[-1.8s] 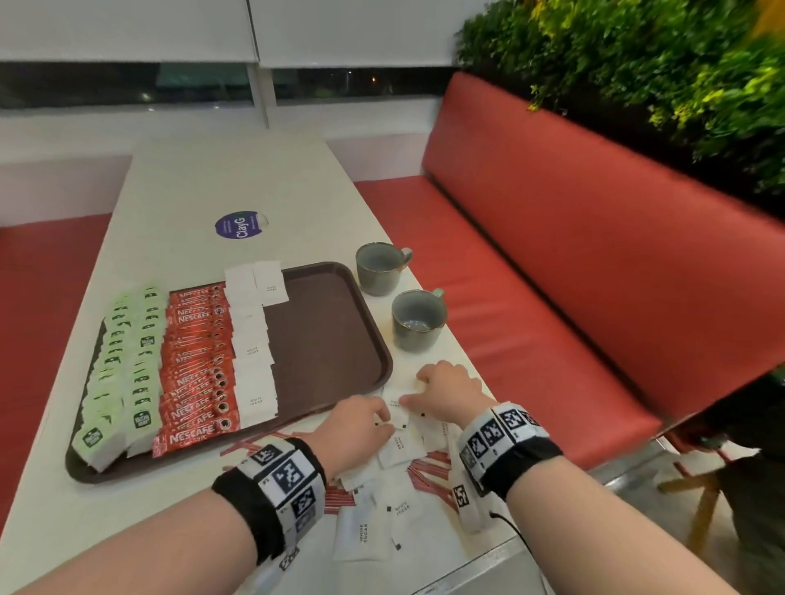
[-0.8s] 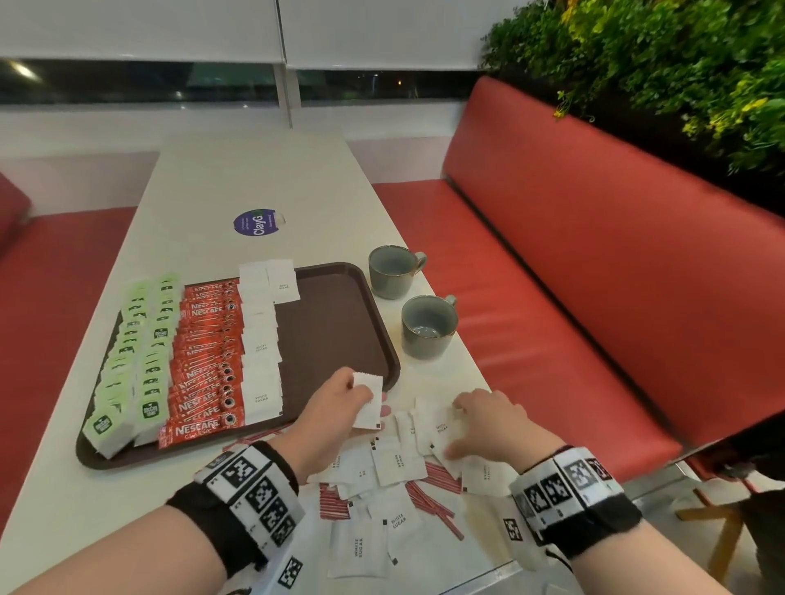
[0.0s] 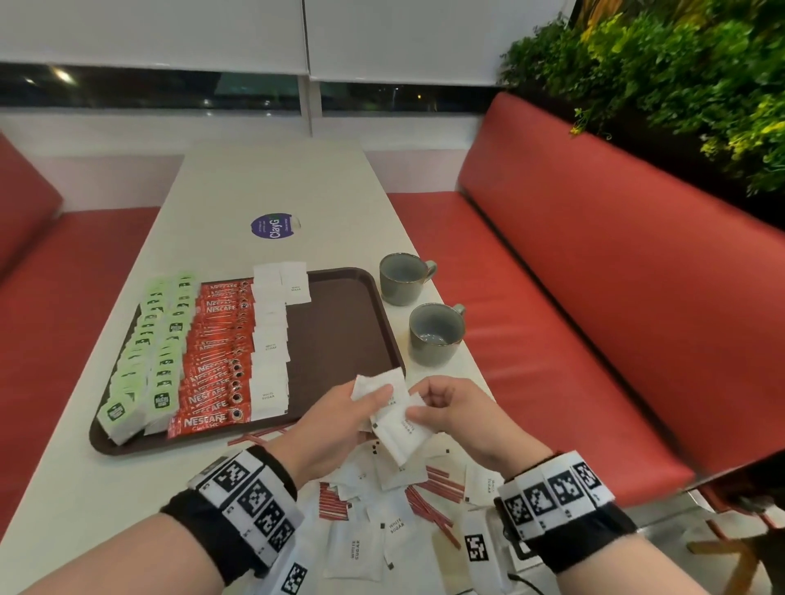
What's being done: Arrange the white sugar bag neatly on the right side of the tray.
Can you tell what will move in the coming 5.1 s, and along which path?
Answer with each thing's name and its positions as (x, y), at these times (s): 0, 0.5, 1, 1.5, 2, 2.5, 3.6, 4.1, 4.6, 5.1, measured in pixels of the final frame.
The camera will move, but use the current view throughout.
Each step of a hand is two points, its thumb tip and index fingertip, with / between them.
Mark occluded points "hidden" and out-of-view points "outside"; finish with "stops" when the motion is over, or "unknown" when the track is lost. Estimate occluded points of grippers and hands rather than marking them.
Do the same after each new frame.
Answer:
white sugar packet: (369, 395) (309, 405) (209, 390) (187, 381) (195, 361) (185, 369) (231, 351) (311, 304) (299, 318) (301, 318)
white sugar packet: (404, 428) (344, 398) (281, 309) (288, 289) (265, 277) hidden hidden hidden hidden hidden
white sugar packet: (386, 393) (325, 416) (223, 391) (201, 380) (209, 358) (294, 289) (286, 298) (286, 298) hidden hidden
left hand: (391, 387)/(402, 388) (338, 408)/(346, 389) (223, 387)/(232, 366) (201, 375)/(210, 356) (210, 354)/(213, 335) (182, 351)/(195, 343) (220, 340)/(229, 331) (176, 383)/(178, 375) (167, 392)/(171, 384) (236, 405)/(243, 401)
right hand: (405, 414)/(405, 409) (337, 383)/(339, 381) (305, 314)/(306, 318) (306, 292)/(302, 286) (239, 308)/(241, 315) (306, 292)/(305, 293) (244, 361)/(250, 365) (327, 312)/(324, 316) (312, 312)/(319, 324) (426, 369)/(422, 372)

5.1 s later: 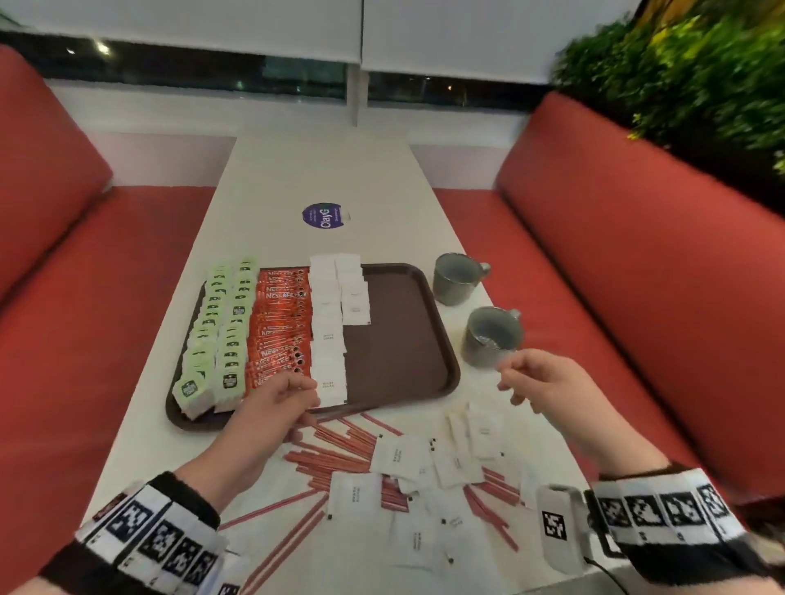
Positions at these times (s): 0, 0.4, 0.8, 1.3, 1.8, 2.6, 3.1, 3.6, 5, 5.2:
white sugar packet: (531, 487) (531, 487) (541, 489) (584, 489) (507, 430) (364, 321) (357, 321) (343, 306) hidden hidden
white sugar packet: (486, 432) (486, 432) (491, 435) (486, 428) (404, 415) (256, 379) (264, 363) (302, 346) (358, 331) (358, 331)
left hand: (312, 394)/(319, 390) (431, 431)/(434, 430) (494, 434)/(490, 410) (486, 431)/(484, 401) (402, 399)/(403, 404) (253, 376)/(256, 357) (259, 359)/(260, 341) (296, 348)/(293, 326) (362, 494)/(367, 471) (364, 492)/(369, 461)
right hand: (502, 375)/(497, 378) (544, 493)/(560, 460) (539, 498)/(552, 473) (587, 507)/(592, 497) (505, 451)/(499, 441) (377, 316)/(373, 310) (370, 308)/(372, 305) (312, 344)/(318, 345) (413, 459)/(417, 429) (401, 465)/(409, 434)

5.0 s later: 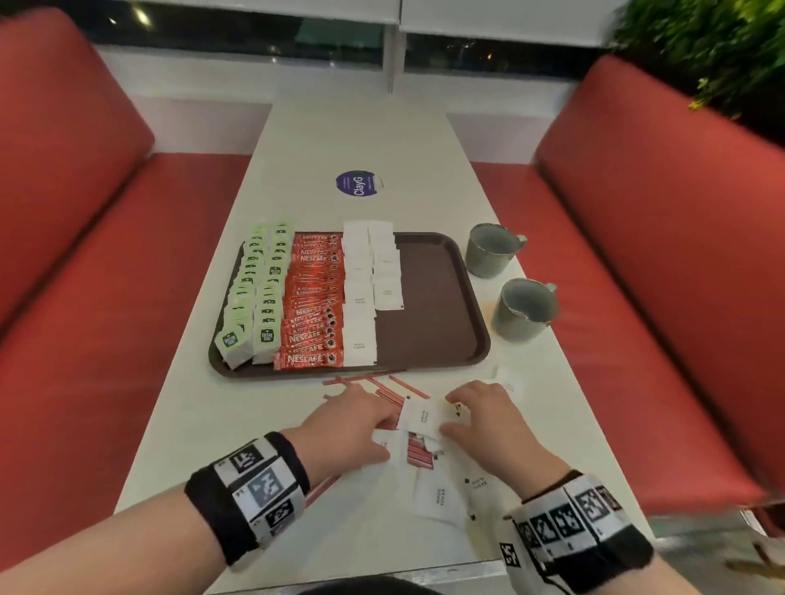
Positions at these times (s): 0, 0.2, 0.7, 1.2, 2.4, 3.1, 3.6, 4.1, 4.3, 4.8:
white sugar packet: (423, 417) (422, 417) (420, 429) (475, 418) (394, 306) (377, 288) hidden hidden hidden hidden
white sugar packet: (388, 447) (389, 450) (386, 446) (337, 406) (306, 345) (344, 327) (390, 315) stops
white sugar packet: hidden hidden hidden hidden hidden hidden hidden hidden (431, 419) (446, 413)
left hand: (389, 447)/(394, 427) (390, 446)/(396, 418) (387, 445)/(390, 428) (333, 389)/(323, 394) (299, 344)/(300, 337) (336, 330)/(337, 325) (327, 343)/(322, 335) (330, 358)/(326, 349) (376, 376)/(378, 370) (447, 418)/(450, 379)
right hand: (439, 420)/(443, 392) (427, 424)/(435, 396) (427, 430)/(438, 428) (477, 412)/(480, 411) (404, 300)/(402, 296) (353, 328)/(357, 334) (402, 311)/(404, 321) (418, 286)/(420, 292) (462, 357)/(464, 351) (468, 427)/(472, 399)

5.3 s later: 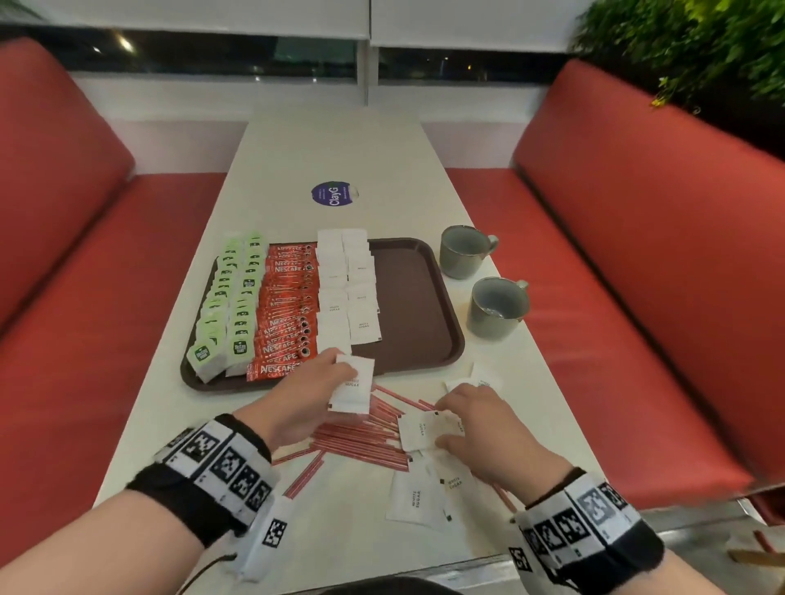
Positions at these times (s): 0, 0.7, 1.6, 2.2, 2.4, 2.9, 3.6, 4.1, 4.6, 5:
white sugar packet: (352, 384) (335, 394) (352, 423) (354, 387) (361, 368) (328, 344) (306, 338) (315, 328) (319, 330) (346, 328)
white sugar packet: (426, 429) (372, 418) hidden hidden hidden hidden (313, 342) (364, 318) (364, 341) (365, 346)
white sugar packet: hidden hidden (419, 444) (403, 452) (404, 403) (383, 333) (362, 333) (360, 339) hidden hidden
left hand: (358, 379)/(364, 373) (369, 408)/(366, 393) (373, 452)/(374, 427) (378, 398)/(377, 388) (388, 381)/(384, 364) (338, 330)/(344, 324) (307, 329)/(306, 310) (309, 308)/(321, 302) (313, 313)/(323, 308) (340, 311)/(345, 309)
right hand: (432, 432)/(428, 397) (380, 408)/(359, 412) (407, 475)/(405, 474) (391, 462)/(400, 469) (411, 387)/(418, 394) (389, 336)/(395, 334) (368, 323)/(377, 326) (365, 319)/(373, 320) (365, 341)/(378, 336) (350, 330)/(362, 333)

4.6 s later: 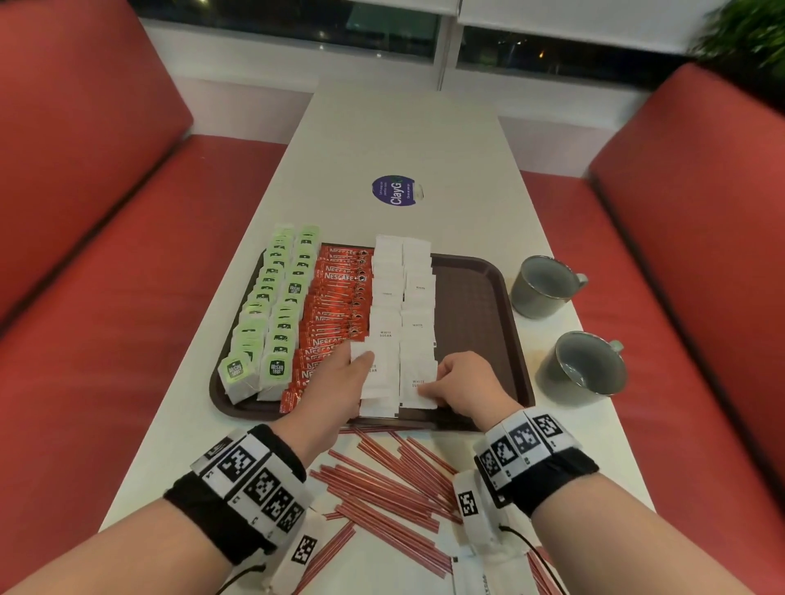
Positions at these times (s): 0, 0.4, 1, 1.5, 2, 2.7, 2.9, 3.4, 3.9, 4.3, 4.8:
white sugar packet: (372, 369) (403, 373) (417, 394) (419, 394) (419, 394) (419, 394) (419, 394) hidden hidden hidden hidden
white sugar packet: hidden hidden hidden (499, 547) (506, 539) (485, 523) (465, 493) (394, 389) (386, 391) (383, 386) (384, 373)
white sugar packet: hidden hidden outside outside outside (530, 570) (553, 547) (459, 398) (420, 390) (413, 385) (413, 370)
left hand: (367, 346)/(379, 342) (399, 351)/(405, 347) (367, 377)/(369, 369) (476, 519)/(476, 509) (500, 539)/(495, 506) (484, 503)/(489, 480) (462, 478)/(467, 462) (376, 381)/(379, 380) (383, 397)/(386, 363) (380, 396)/(380, 382) (382, 375)/(382, 366)
right hand: (418, 384)/(436, 383) (407, 374)/(419, 378) (420, 401)/(443, 405) (560, 554)/(572, 547) outside/(533, 582) (526, 578)/(541, 576) (552, 549)/(534, 534) (463, 398)/(470, 410) (421, 404)/(426, 359) (420, 399)/(414, 375) (420, 386)/(416, 362)

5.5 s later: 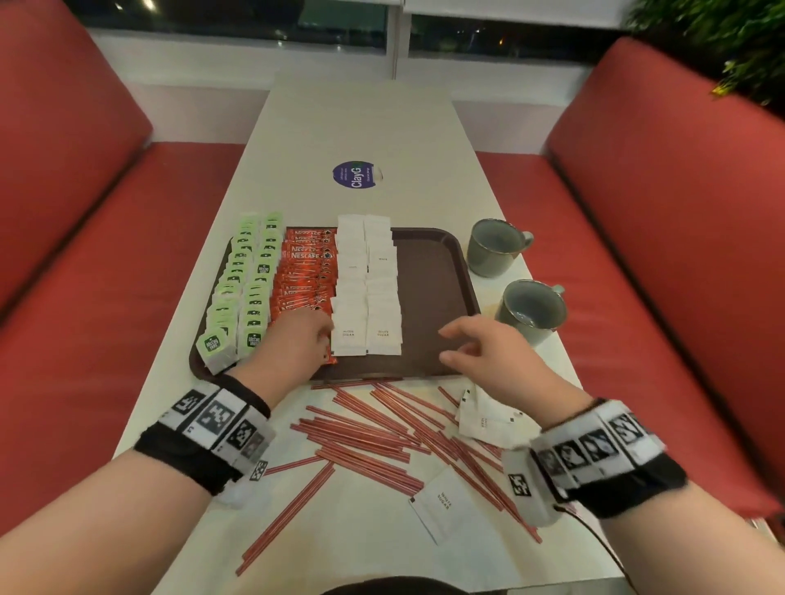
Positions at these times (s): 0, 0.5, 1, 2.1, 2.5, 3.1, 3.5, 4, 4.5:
white sugar packet: (488, 424) (488, 424) (488, 424) (488, 424) (488, 424) (488, 424) (488, 424) (473, 436) (449, 410)
left hand: (322, 330)/(333, 324) (328, 320)/(334, 304) (307, 361)/(307, 339) (320, 337)/(316, 300) (319, 300)/(327, 282) (419, 321)/(426, 293) (489, 427)/(479, 397) (478, 436)/(475, 409) (450, 398)/(445, 391)
right hand: (440, 354)/(437, 332) (507, 450)/(505, 440) (520, 437)/(517, 424) (540, 451)/(536, 442) (547, 467)/(542, 457) (559, 472)/(554, 450) (490, 455)/(499, 438) (485, 416)/(493, 380) (508, 393)/(510, 396)

